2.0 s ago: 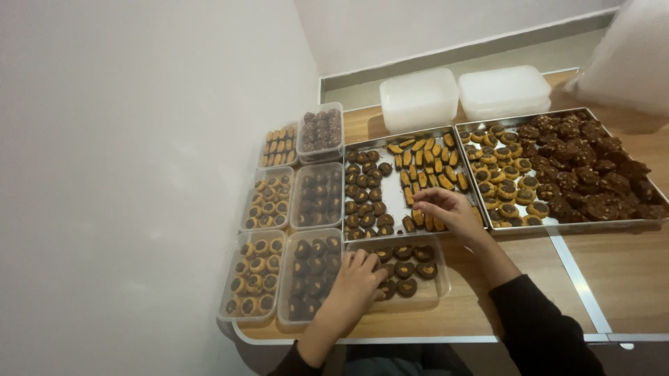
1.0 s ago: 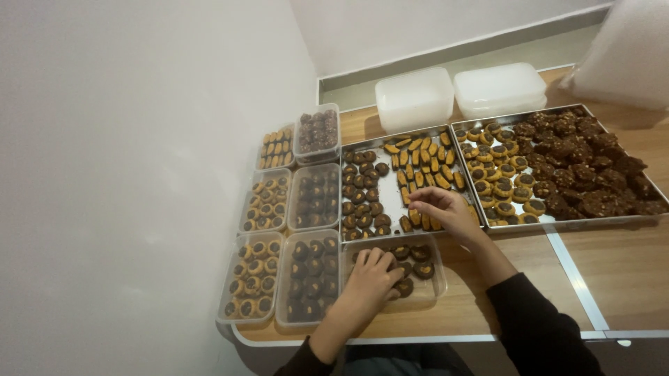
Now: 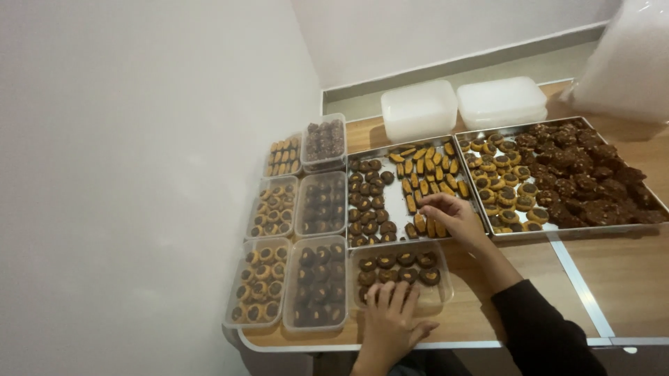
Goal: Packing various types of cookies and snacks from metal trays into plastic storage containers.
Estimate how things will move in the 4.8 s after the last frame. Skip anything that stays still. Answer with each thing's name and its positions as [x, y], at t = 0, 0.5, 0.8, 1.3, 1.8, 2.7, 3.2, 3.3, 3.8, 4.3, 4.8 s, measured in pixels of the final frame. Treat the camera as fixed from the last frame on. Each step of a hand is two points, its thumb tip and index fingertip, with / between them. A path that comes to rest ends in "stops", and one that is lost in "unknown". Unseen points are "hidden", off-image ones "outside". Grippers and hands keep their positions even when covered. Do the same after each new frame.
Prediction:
round chocolate almond cookie: [387, 178] [387, 178] [387, 178] [387, 178] [387, 178] [387, 182] [394, 187] [400, 217] [409, 258] [419, 299] [425, 301]
left hand: [439, 322]/[416, 289] [436, 316]/[417, 291] [429, 313]/[414, 291] [424, 311]/[414, 293] [419, 304]/[416, 299] [423, 297]/[419, 301] [420, 306]/[414, 299] [414, 312]/[412, 301] [417, 312]/[410, 300] [415, 312]/[409, 301] [422, 316]/[415, 304]
right hand: [424, 210]/[420, 204] [425, 212]/[419, 204] [424, 210]/[419, 205] [422, 212]/[417, 207] [406, 195]/[402, 192] [395, 187]/[379, 169] [390, 192]/[390, 187] [396, 221]/[399, 215] [417, 300]/[423, 273] [428, 299]/[436, 289] [449, 265]/[435, 260]

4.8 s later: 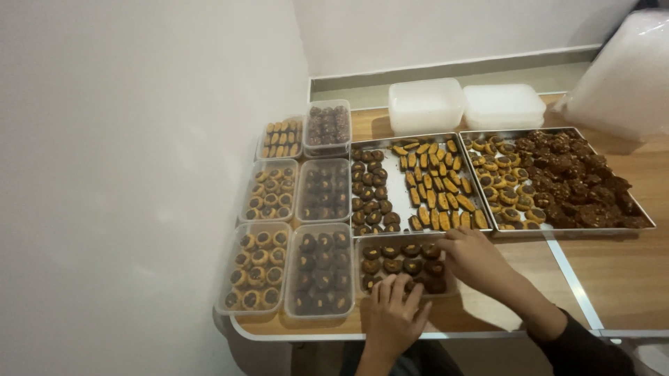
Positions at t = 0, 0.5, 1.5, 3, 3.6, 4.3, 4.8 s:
left hand: [428, 300]/[420, 288] [442, 322]/[430, 291] [442, 319]/[417, 284] [440, 315]/[411, 277] [392, 303]/[386, 308] [379, 325]/[380, 324] [390, 327]/[395, 322]
right hand: [450, 254]/[436, 249] [430, 289]/[434, 268] [430, 290]/[432, 257] [430, 293]/[424, 253] [472, 232]/[463, 219] [469, 230]/[459, 221] [469, 232]/[458, 224]

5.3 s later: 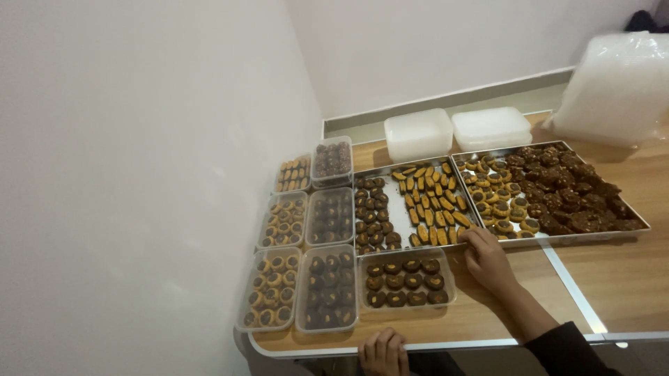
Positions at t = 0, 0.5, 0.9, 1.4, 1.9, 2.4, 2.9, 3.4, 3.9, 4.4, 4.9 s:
left hand: [397, 343]/[402, 340] [398, 344]/[401, 339] [398, 345]/[402, 339] [397, 344]/[402, 339] [398, 345]/[402, 340] [401, 342]/[399, 338] [372, 212]/[371, 210] [378, 192]/[366, 189] [385, 187]/[373, 184] [386, 187]/[372, 181] [391, 187]/[376, 180]
right hand: [471, 249]/[459, 242] [470, 249]/[459, 242] [470, 248]/[459, 242] [470, 249]/[459, 242] [470, 248]/[458, 242] [469, 249]/[458, 242] [468, 249]/[457, 243] [460, 255]/[462, 250] [465, 255]/[464, 254] stops

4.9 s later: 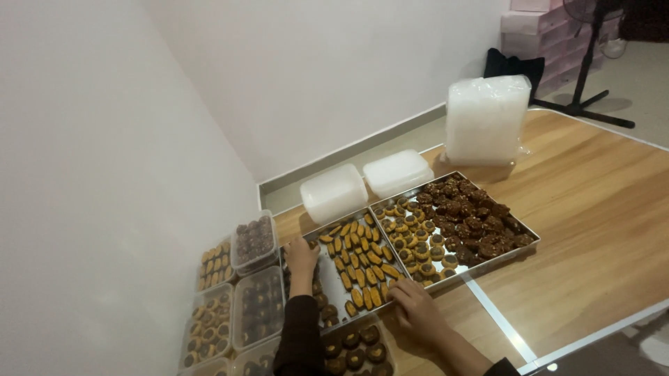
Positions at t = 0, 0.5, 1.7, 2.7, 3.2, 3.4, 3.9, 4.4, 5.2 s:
round chocolate almond cookie: [313, 244] [318, 267] [341, 311] [313, 347] hidden hidden hidden hidden hidden
left hand: [318, 246]/[304, 243] [325, 273]/[318, 262] [350, 317]/[337, 307] [319, 357]/[311, 336] stops
right hand: [391, 304]/[390, 308] [382, 318]/[382, 295] [348, 311]/[346, 302] [363, 293]/[357, 288] stops

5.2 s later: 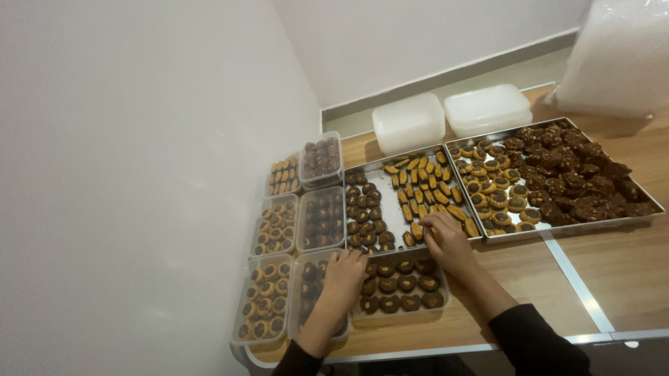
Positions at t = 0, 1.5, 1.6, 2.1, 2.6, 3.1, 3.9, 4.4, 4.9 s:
left hand: [366, 277]/[363, 261] [421, 310]/[416, 313] [422, 309]/[419, 314] [418, 312]/[415, 312] [416, 308]/[413, 311] [413, 307]/[412, 308] [357, 246]/[356, 246] [359, 198]/[355, 195] [367, 187]/[359, 187]

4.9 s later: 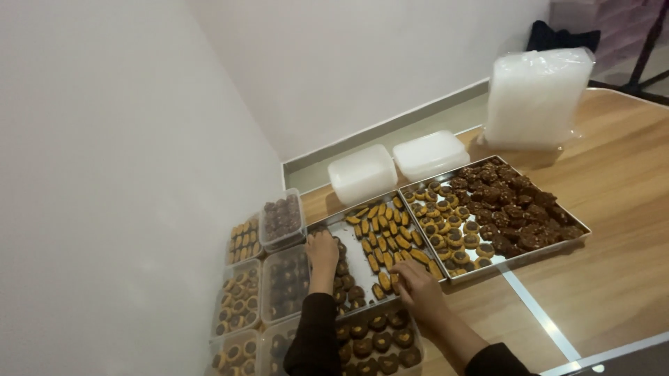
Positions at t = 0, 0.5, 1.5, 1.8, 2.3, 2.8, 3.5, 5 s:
round chocolate almond cookie: hidden hidden [328, 253] [366, 273] [381, 284] [374, 292] [363, 318] [362, 320]
left hand: [336, 238]/[328, 239] [332, 237]/[323, 234] [344, 256]/[337, 252] [369, 282]/[362, 278] [379, 297]/[371, 286] [364, 361]/[361, 350] [374, 374]/[374, 370] [371, 371]/[369, 373]
right hand: [399, 279]/[390, 271] [398, 279]/[388, 273] [389, 279]/[387, 272] [377, 294]/[380, 273] [379, 294]/[381, 274] [376, 304]/[373, 285] [366, 328]/[355, 310] [367, 332]/[360, 312]

